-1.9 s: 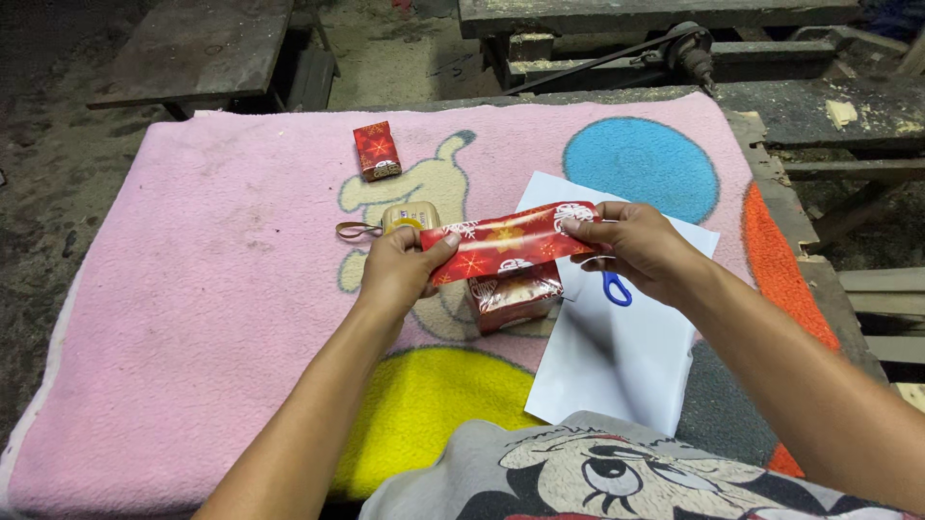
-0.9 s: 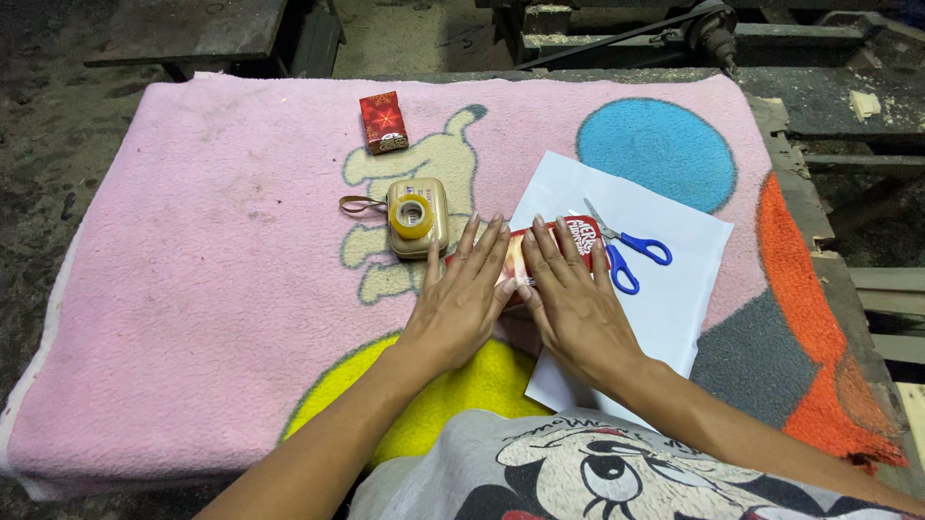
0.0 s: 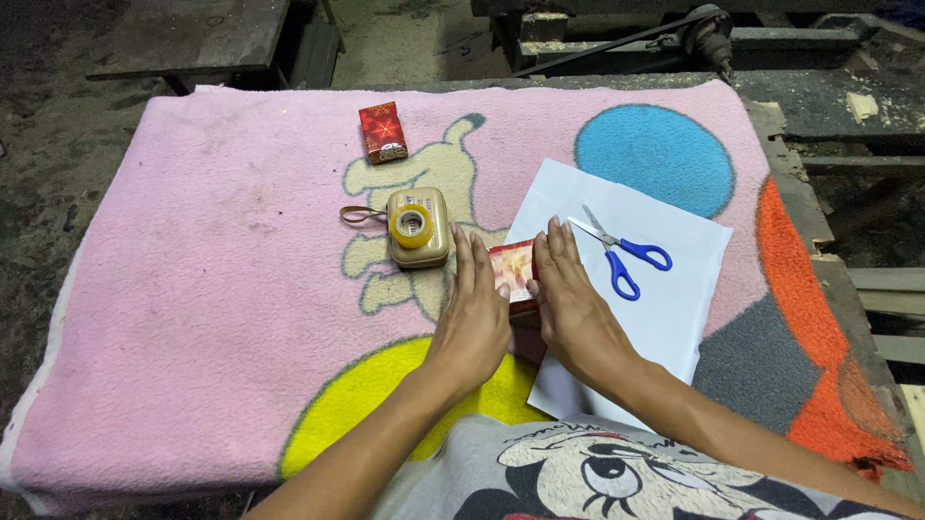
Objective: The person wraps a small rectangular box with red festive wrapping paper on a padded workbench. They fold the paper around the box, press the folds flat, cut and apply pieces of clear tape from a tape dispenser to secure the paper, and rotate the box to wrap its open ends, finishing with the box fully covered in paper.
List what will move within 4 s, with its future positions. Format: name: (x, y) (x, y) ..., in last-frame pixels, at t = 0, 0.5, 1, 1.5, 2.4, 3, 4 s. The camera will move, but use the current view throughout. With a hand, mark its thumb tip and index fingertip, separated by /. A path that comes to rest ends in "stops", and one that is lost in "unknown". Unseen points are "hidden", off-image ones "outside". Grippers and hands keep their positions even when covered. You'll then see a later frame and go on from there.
red festive wrapping paper strip: (512, 272) (517, 273) (518, 283) (520, 237) (526, 213) (530, 226) (550, 246)
larger box in red paper: (516, 290) (518, 282) (522, 289) (524, 220) (540, 198) (538, 232) (553, 260)
left hand: (504, 288)/(473, 236) (489, 275)/(471, 260) (469, 285)/(496, 283) (462, 226)/(459, 192) (488, 214)/(491, 183) (526, 245)/(486, 210) (578, 298)/(494, 186)
right hand: (535, 289)/(540, 237) (546, 271)/(555, 246) (556, 287)/(534, 283) (592, 232)/(555, 221) (623, 184)/(571, 210) (596, 226)/(544, 251) (581, 240)/(530, 261)

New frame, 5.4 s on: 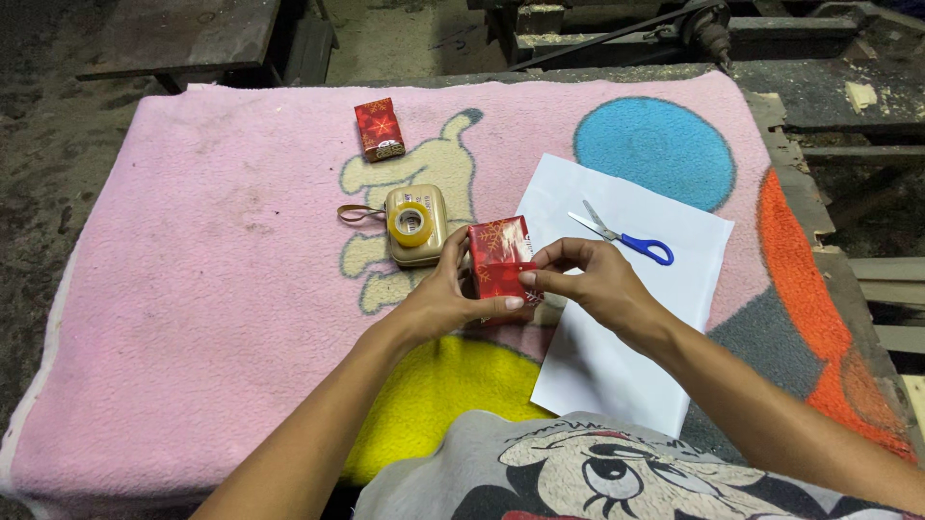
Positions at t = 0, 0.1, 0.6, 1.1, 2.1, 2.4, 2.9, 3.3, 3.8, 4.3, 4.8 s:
red festive wrapping paper strip: (502, 263) (501, 263) (497, 263) (494, 263) (513, 273) (517, 273) (510, 273) (513, 291) stops
larger box in red paper: (503, 269) (502, 269) (500, 269) (497, 269) (516, 278) (521, 277) (512, 270) stops
yellowish tape roll: (410, 222) (410, 222) (410, 222) (410, 222) (416, 227) (458, 207) (513, 240) (514, 238) (529, 224) (528, 215) (533, 215)
left hand: (514, 311)/(467, 227) (515, 310)/(469, 224) (516, 310)/(465, 220) (518, 289)/(470, 219) (436, 247)/(411, 228) (466, 225)/(453, 226) (516, 266)/(511, 258) (517, 266)/(511, 250) (535, 249)/(522, 243) (555, 198)/(519, 202) (564, 185)/(537, 192)
right hand: (529, 280)/(532, 277) (529, 279)/(532, 275) (516, 274)/(522, 262) (514, 270)/(520, 264) (510, 274)/(503, 232) (509, 271)/(507, 224) (518, 256)/(527, 210) (546, 209)/(524, 222) (553, 200)/(544, 201) (552, 152)/(553, 150) (550, 120)/(552, 115)

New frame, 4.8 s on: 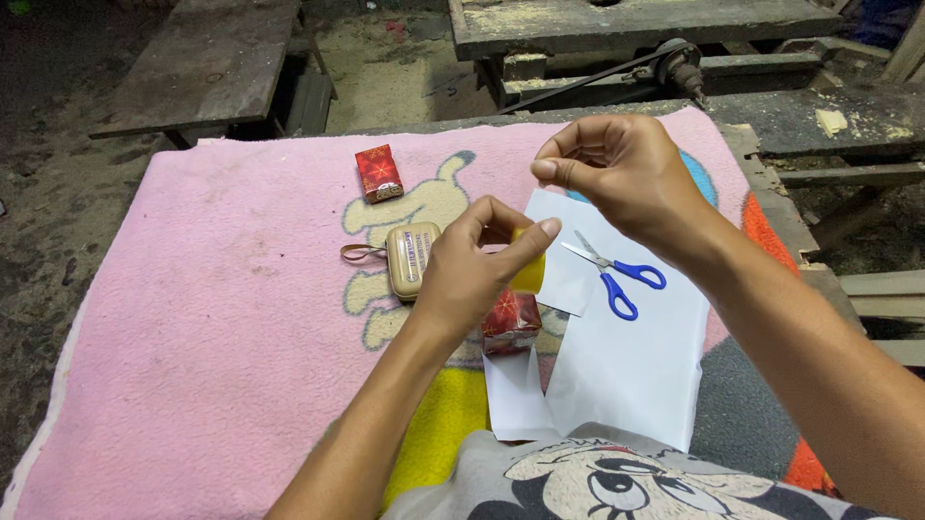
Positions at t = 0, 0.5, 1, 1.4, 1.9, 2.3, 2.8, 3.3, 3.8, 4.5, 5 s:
yellowish tape roll: (528, 260) (538, 253) (531, 285) (517, 279) (477, 265) (468, 268) (469, 271) (472, 270) (470, 272) (425, 256) (424, 249)
blue-handled scissors: (610, 272) (610, 272) (610, 272) (608, 271) hidden hidden hidden hidden (545, 223) (599, 257) (593, 274)
left hand: (555, 228)/(530, 235) (564, 223)/(543, 185) (541, 254)/(525, 221) (530, 256)/(509, 213) (490, 246)/(481, 201) (480, 257)/(481, 203) (483, 256)/(484, 203) (486, 261)/(491, 206) (488, 267)/(484, 196) (433, 284)/(441, 199) (471, 230)/(467, 181)
right hand: (538, 169)/(539, 164) (539, 163)/(543, 156) (622, 282)/(643, 265) (625, 305)/(644, 292) (627, 260)/(621, 268) (612, 261)/(616, 251) (616, 270)/(619, 257) (597, 261)/(605, 252) (599, 260)/(604, 247) (613, 299)/(640, 279) (602, 256)/(609, 250)

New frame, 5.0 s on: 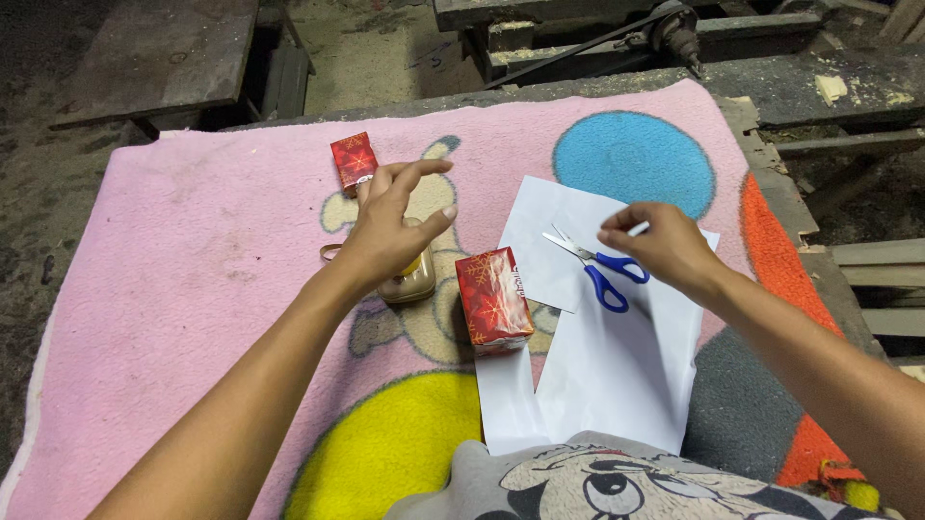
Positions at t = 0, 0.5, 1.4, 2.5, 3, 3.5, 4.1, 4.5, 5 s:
red festive wrapping paper strip: (496, 324) (496, 324) (496, 324) (497, 292) (498, 290) (495, 289) (499, 293) (507, 301) (534, 315)
larger box in red paper: (494, 300) (494, 300) (494, 300) (494, 300) (496, 301) (495, 296) (500, 300) (507, 301) (537, 298)
piece of clear tape: hidden (528, 170) (560, 168) hidden hidden hidden hidden hidden (581, 251)
left hand: (459, 221)/(452, 167) (483, 225)/(519, 177) (461, 341)/(480, 302) (497, 327)/(482, 314) (489, 280)/(473, 282) (482, 280)/(469, 286) (487, 290)/(473, 292) (496, 310)/(475, 257) (523, 342)/(501, 289)
right hand: (599, 242)/(606, 234) (532, 154)/(523, 155) (562, 208)/(562, 166) (516, 259)/(497, 179) (514, 252)/(512, 176) (512, 296)/(515, 185) (509, 309)/(520, 197) (524, 326)/(569, 208) (557, 361)/(585, 241)

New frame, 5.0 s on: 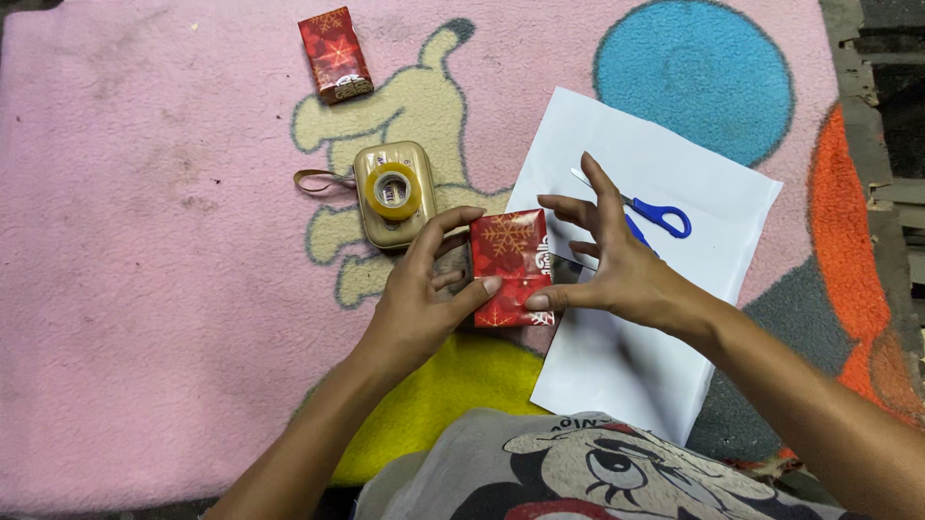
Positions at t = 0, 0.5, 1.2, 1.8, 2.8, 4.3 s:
red festive wrapping paper strip: (510, 267) (509, 267) (507, 232) (501, 209) (501, 203) (498, 198)
larger box in red paper: (510, 267) (510, 267) (508, 237) (502, 217) (501, 210) (498, 207)
piece of clear tape: (581, 173) (591, 167) hidden hidden (498, 183) (507, 167)
left hand: (497, 286)/(476, 216) (496, 282)/(476, 218) (496, 244)/(482, 173) (501, 233)/(480, 147) (507, 209)/(486, 127) (502, 209)/(482, 129)
right hand: (535, 307)/(588, 158) (531, 302)/(590, 168) (528, 252)/(581, 147) (522, 217)/(578, 106) (505, 183)/(494, 173) (529, 158)/(530, 152)

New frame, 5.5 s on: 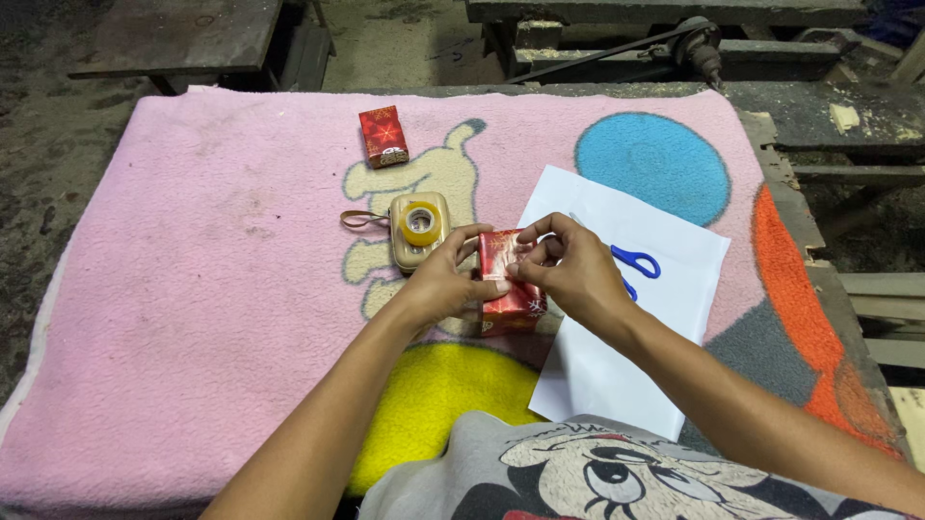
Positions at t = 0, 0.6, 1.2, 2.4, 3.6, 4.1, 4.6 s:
left hand: (510, 289)/(492, 227) (512, 290)/(497, 227) (508, 293)/(494, 226) (506, 290)/(490, 224) (508, 347)/(519, 216) (521, 299)/(476, 211) (479, 231)/(507, 250)
right hand: (515, 271)/(524, 248) (512, 273)/(522, 251) (507, 276)/(516, 247) (492, 271)/(529, 239) (567, 304)/(558, 293) (544, 321)/(537, 290) (570, 256)/(567, 269)

